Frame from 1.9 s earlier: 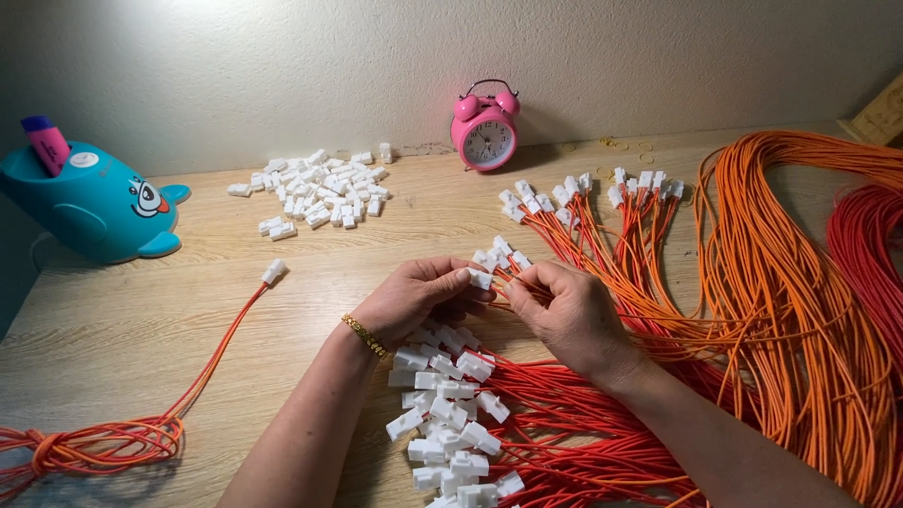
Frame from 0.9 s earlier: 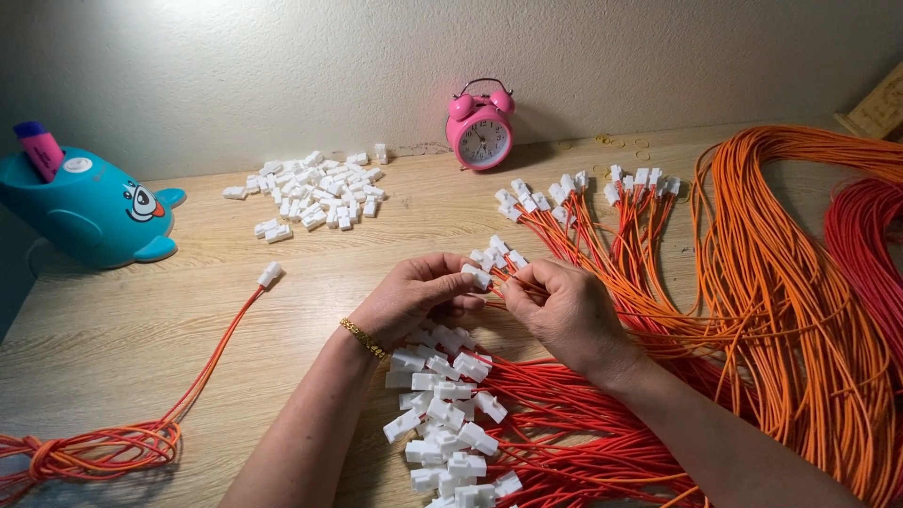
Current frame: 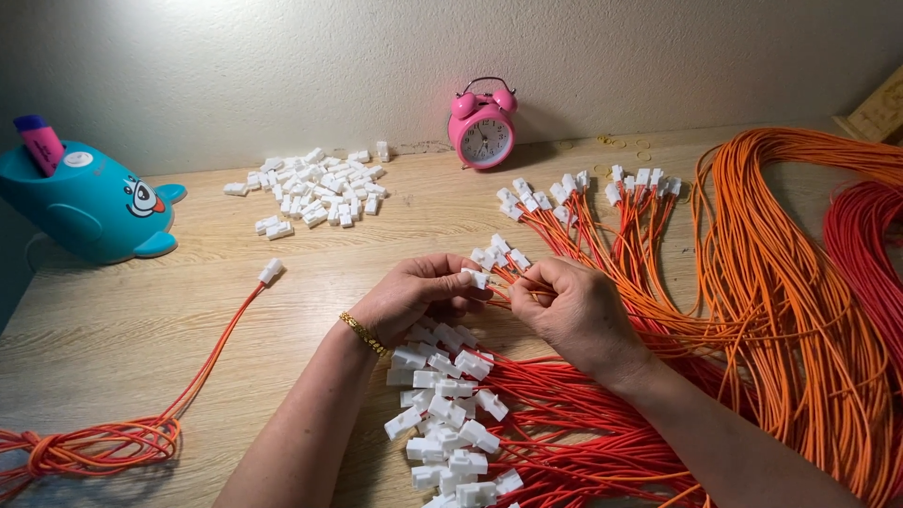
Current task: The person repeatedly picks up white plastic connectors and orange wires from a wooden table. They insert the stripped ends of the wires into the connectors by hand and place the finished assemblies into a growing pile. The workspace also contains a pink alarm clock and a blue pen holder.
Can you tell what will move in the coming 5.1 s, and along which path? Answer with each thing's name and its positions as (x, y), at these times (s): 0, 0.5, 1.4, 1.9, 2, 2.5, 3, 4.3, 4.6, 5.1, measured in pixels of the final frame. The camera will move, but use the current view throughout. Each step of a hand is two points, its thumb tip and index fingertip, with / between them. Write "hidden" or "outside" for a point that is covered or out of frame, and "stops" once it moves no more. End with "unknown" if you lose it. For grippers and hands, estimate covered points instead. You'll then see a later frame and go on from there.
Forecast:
orange wire with metal tip: hidden (510, 279) (517, 279) (515, 280) (516, 279) (519, 283) (511, 287) (514, 298) stops

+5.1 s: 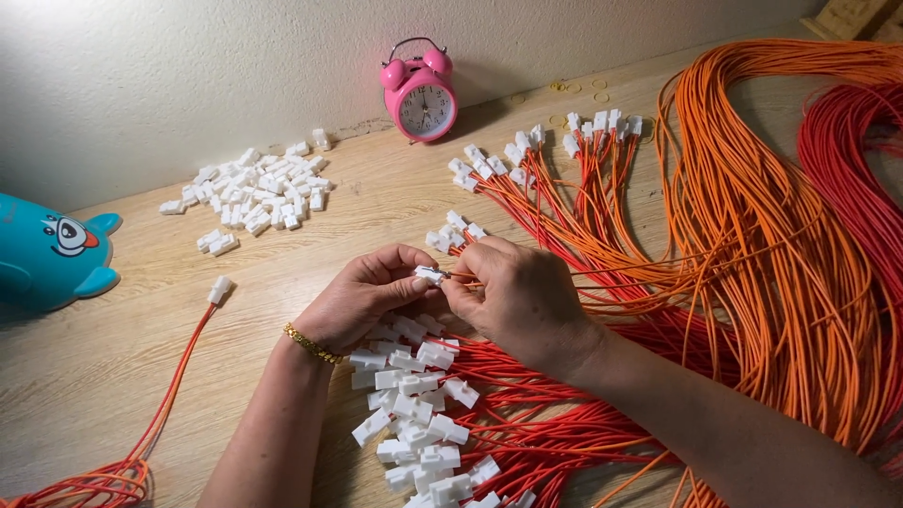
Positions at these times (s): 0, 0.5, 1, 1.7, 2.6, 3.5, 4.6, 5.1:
white connector on red wire: (429, 275) (430, 270) (430, 271) (424, 271) (427, 272) (429, 273) (437, 273) (434, 247)
orange wire with metal tip: (463, 277) (460, 267) (460, 269) (461, 281) (462, 287) (455, 279) (466, 280) (463, 254)
right hand: (464, 279)/(464, 289) (457, 278)/(460, 287) (463, 276)/(462, 286) (465, 287)/(474, 300) (466, 287)/(476, 298) (466, 283)/(475, 294) (460, 283)/(464, 290) (466, 246)/(472, 249)

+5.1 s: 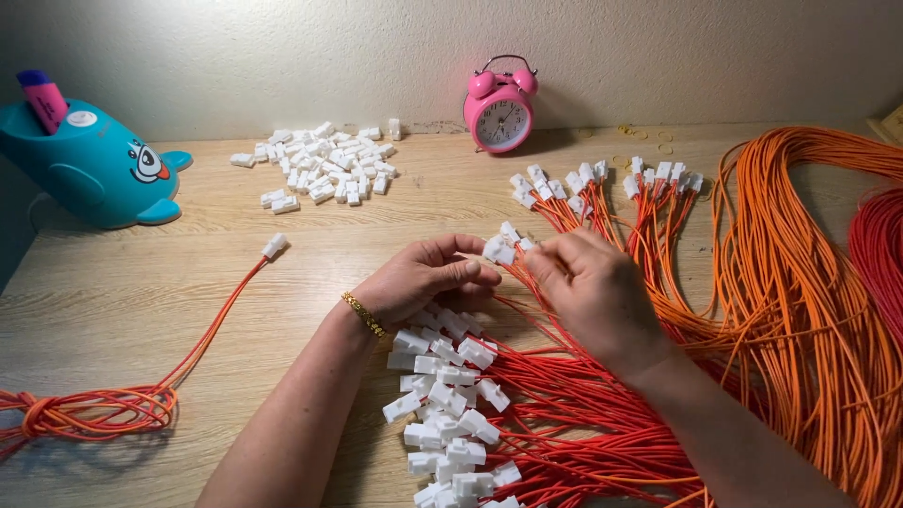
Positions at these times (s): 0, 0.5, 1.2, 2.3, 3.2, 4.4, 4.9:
white connector on red wire: (498, 251) (523, 247) hidden hidden hidden hidden hidden
bunch of wired white connectors: (515, 240) (515, 240) (591, 222) (550, 229) stops
white connector on red wire: hidden hidden hidden (501, 271) (488, 281) stops
orange wire with metal tip: hidden hidden hidden (541, 286) (528, 291) (525, 297) (520, 296)
left hand: (479, 268)/(489, 255) (455, 247)/(465, 233) (485, 306)/(490, 299) (483, 273)/(496, 257) (486, 288)/(489, 272) (483, 294)/(491, 280) (483, 294)/(491, 283)
right hand: (530, 257)/(533, 262) (542, 259)/(531, 256) (597, 257)/(597, 248) (535, 313)/(539, 327) (533, 293)/(535, 306) (538, 303)/(542, 313) (539, 300)/(543, 313)

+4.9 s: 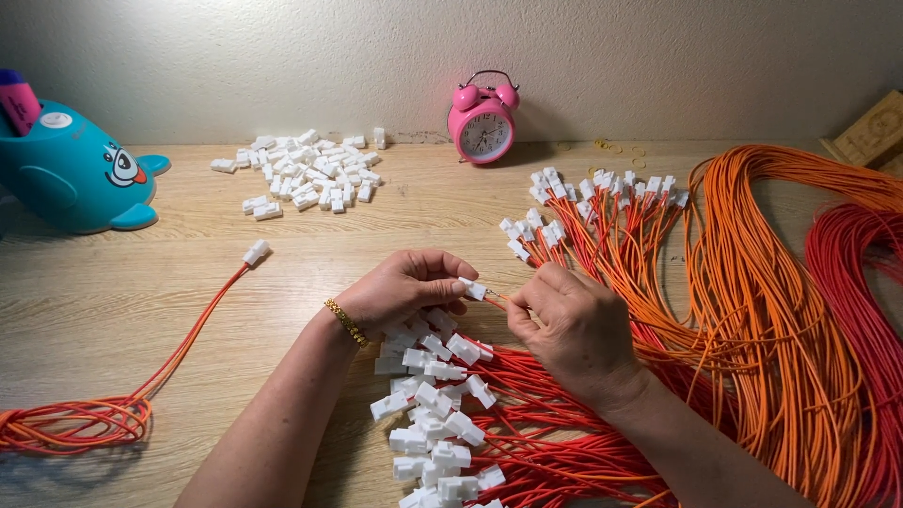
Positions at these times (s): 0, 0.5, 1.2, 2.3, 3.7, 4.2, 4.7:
left hand: (468, 298)/(475, 288) (468, 297)/(475, 287) (466, 299)/(474, 288) (467, 300)/(474, 288) (460, 276)/(467, 255) (456, 262)/(469, 259) (461, 273)/(469, 267)
right hand: (521, 303)/(525, 316) (518, 302)/(525, 319) (511, 304)/(521, 319) (510, 304)/(515, 313) (499, 339)/(496, 334) (530, 315)/(525, 330) (518, 315)/(519, 323)

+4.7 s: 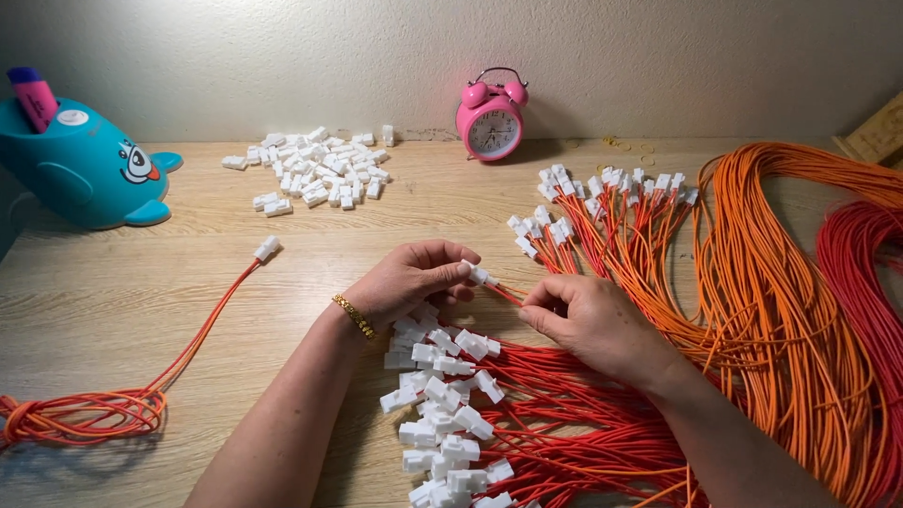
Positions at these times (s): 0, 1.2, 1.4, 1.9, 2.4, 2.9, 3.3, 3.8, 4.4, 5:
bunch of wired white connectors: (540, 233) (540, 233) (540, 233) (540, 233) (540, 233) (540, 233) (540, 233) (540, 233) (540, 233) (560, 225)
orange wire with metal tip: (512, 294) (568, 306) (487, 299) (519, 280) (522, 281) (511, 285) (504, 283) (503, 284) (525, 289) hidden
left hand: (471, 268)/(479, 263) (474, 272)/(480, 264) (474, 272)/(479, 263) (475, 273)/(480, 267) (472, 270)/(478, 266) (472, 271)/(477, 266) (471, 271)/(476, 267) (472, 271)/(478, 267) (470, 262)/(476, 249) (490, 313)/(502, 308)
right hand: (528, 310)/(529, 318) (606, 322)/(596, 315) (504, 307)/(494, 299) (532, 288)/(531, 285) (538, 289)/(539, 292) (526, 291)/(528, 297) (515, 289)/(513, 291) (512, 290)/(514, 295) (538, 272)/(537, 265) (567, 251)/(586, 257)

